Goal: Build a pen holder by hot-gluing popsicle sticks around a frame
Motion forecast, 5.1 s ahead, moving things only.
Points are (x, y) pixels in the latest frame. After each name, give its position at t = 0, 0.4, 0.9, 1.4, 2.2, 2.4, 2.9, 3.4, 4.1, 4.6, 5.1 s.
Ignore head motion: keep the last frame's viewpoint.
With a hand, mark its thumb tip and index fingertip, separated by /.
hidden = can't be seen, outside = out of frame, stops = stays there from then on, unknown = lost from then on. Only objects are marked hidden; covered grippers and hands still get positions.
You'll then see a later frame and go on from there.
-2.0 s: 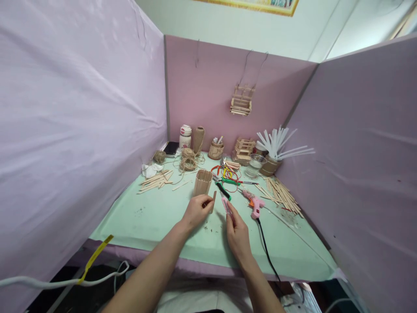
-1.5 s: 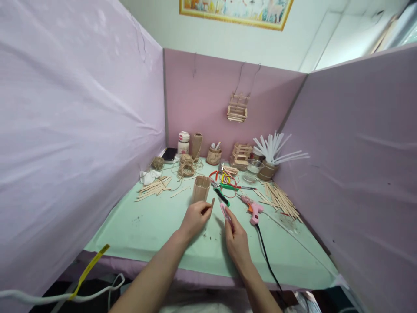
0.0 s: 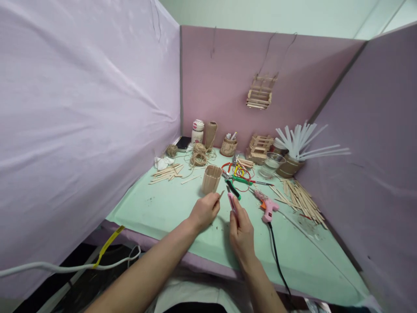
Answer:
pink utility knife: (232, 203) (238, 191) (226, 186) (230, 189) (227, 190) (227, 191) (228, 190) (227, 191) (227, 191) stops
left hand: (218, 202)/(221, 204) (217, 201)/(220, 192) (211, 202)/(212, 188) (214, 202)/(218, 199) (214, 202)/(217, 199) (215, 202)/(218, 200) (215, 203)/(218, 201) (215, 202)/(217, 200) (214, 182)/(215, 185) (218, 199)/(217, 197) (217, 198)/(218, 197)
right hand: (233, 214)/(232, 196) (238, 200)/(239, 185) (230, 195)/(226, 180) (230, 190)/(227, 193) (226, 188)/(228, 194) stops

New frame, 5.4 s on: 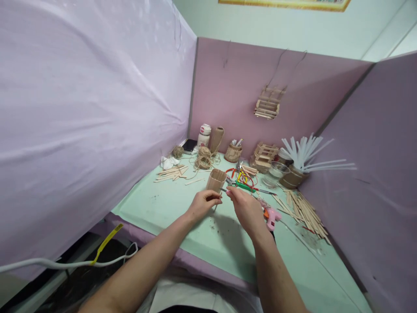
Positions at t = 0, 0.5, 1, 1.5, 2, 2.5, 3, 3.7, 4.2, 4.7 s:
wooden popsicle stick: (218, 200) (219, 201) (218, 202) (220, 201) (220, 201) (211, 198) (209, 203) (206, 216) (213, 216) (209, 212)
pink utility knife: (229, 193) (229, 194) (229, 193) (232, 194) (231, 194) (236, 198) (225, 217) (223, 216) (224, 215) (220, 216)
left hand: (221, 201)/(222, 199) (223, 201)/(224, 199) (218, 191)/(220, 190) (223, 202)/(225, 202) (223, 199)/(225, 201) (214, 194)/(212, 200) (208, 194)/(205, 196) (199, 211)/(200, 208) (207, 212)/(209, 214) (204, 210)/(206, 212)
right hand: (229, 193)/(227, 193) (229, 195)/(230, 198) (230, 195)/(230, 199) (232, 195)/(231, 201) (232, 192)/(229, 197) (235, 200)/(232, 201) (225, 222)/(222, 220) (224, 218)/(222, 219) (225, 217)/(223, 216) (220, 217)/(223, 220)

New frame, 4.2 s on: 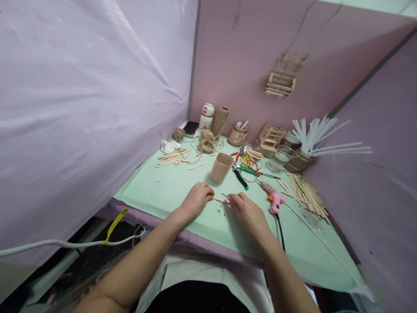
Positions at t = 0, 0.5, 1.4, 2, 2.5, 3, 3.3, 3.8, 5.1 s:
right hand: (231, 201)/(228, 199) (226, 200)/(228, 203) (224, 201)/(227, 202) (228, 201)/(226, 203) (228, 201)/(227, 204) (227, 202)/(227, 204) (228, 203)/(228, 204) (229, 203)/(230, 204) (242, 206)/(241, 208)

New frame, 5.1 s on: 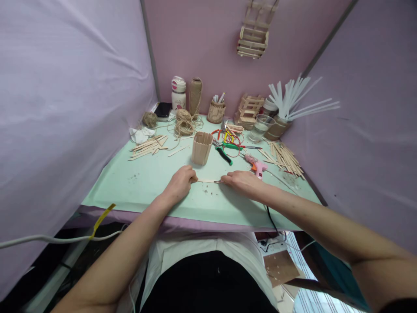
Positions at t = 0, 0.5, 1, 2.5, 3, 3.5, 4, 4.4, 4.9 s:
wooden popsicle stick: (207, 182) (208, 181) (208, 181) (210, 191) (200, 182) (200, 183) (199, 182) (203, 184) (202, 181)
pink utility knife: (222, 181) (226, 182) (229, 182) (212, 175) (215, 179) (209, 182) (207, 183) (221, 179) (220, 180)
left hand: (192, 177)/(195, 183) (193, 177)/(195, 184) (193, 177)/(194, 184) (207, 179)/(206, 172) (191, 179)/(193, 177) (194, 180)/(195, 182) (193, 180)/(194, 181) (191, 180)/(194, 183) (190, 178)/(194, 181)
right hand: (227, 183)/(227, 184) (231, 183)/(232, 184) (235, 184)/(234, 186) (206, 180)/(212, 183) (216, 180)/(216, 181) (209, 182)/(212, 184) (208, 183)/(210, 184) (222, 179)/(220, 180) (216, 182)/(214, 180)

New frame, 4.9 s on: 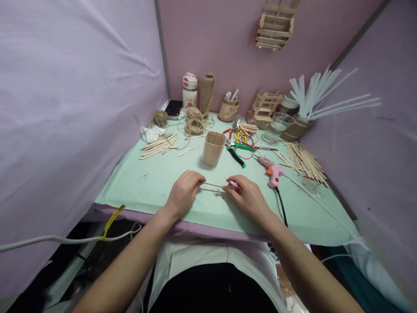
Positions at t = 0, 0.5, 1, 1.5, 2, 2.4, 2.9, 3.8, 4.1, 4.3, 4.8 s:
pink utility knife: (233, 184) (239, 203) (236, 187) (232, 184) (225, 183) (216, 184) (216, 184) (218, 185) (221, 186) (223, 185) (228, 186)
right hand: (228, 186)/(226, 184) (236, 189)/(227, 187) (228, 184)/(224, 187) (227, 185)/(229, 183) (226, 185)/(225, 187) (218, 186)/(215, 186) (218, 186)/(218, 186) (222, 186)/(222, 188) (227, 187)/(226, 189) (229, 186)/(228, 189) (234, 187)/(232, 189)

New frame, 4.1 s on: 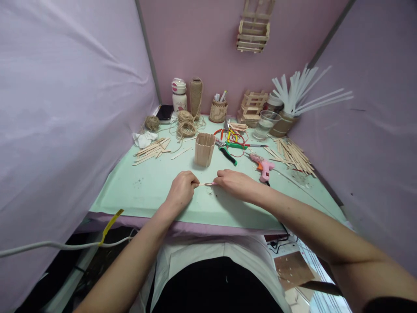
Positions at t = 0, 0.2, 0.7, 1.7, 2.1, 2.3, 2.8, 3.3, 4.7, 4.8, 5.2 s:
wooden popsicle stick: (204, 184) (205, 185) (207, 184) (216, 185) (212, 186) stops
pink utility knife: (214, 184) (216, 184) (221, 184) (227, 184) (225, 183) (220, 184) (217, 184) (216, 184) (219, 186) (220, 186) (224, 186)
left hand: (196, 182)/(200, 186) (195, 182)/(200, 186) (196, 182)/(200, 186) (210, 184)/(213, 185) (205, 183)/(209, 181) (204, 183)/(207, 183) stops
right hand: (220, 185)/(219, 187) (222, 184)/(221, 188) (226, 184)/(225, 187) (232, 185)/(229, 185) (227, 185)/(228, 185) (223, 186)/(224, 185) (218, 186)/(219, 185) (221, 186)/(219, 186) (226, 186)/(225, 189) (227, 186)/(226, 189) (232, 186)/(230, 189)

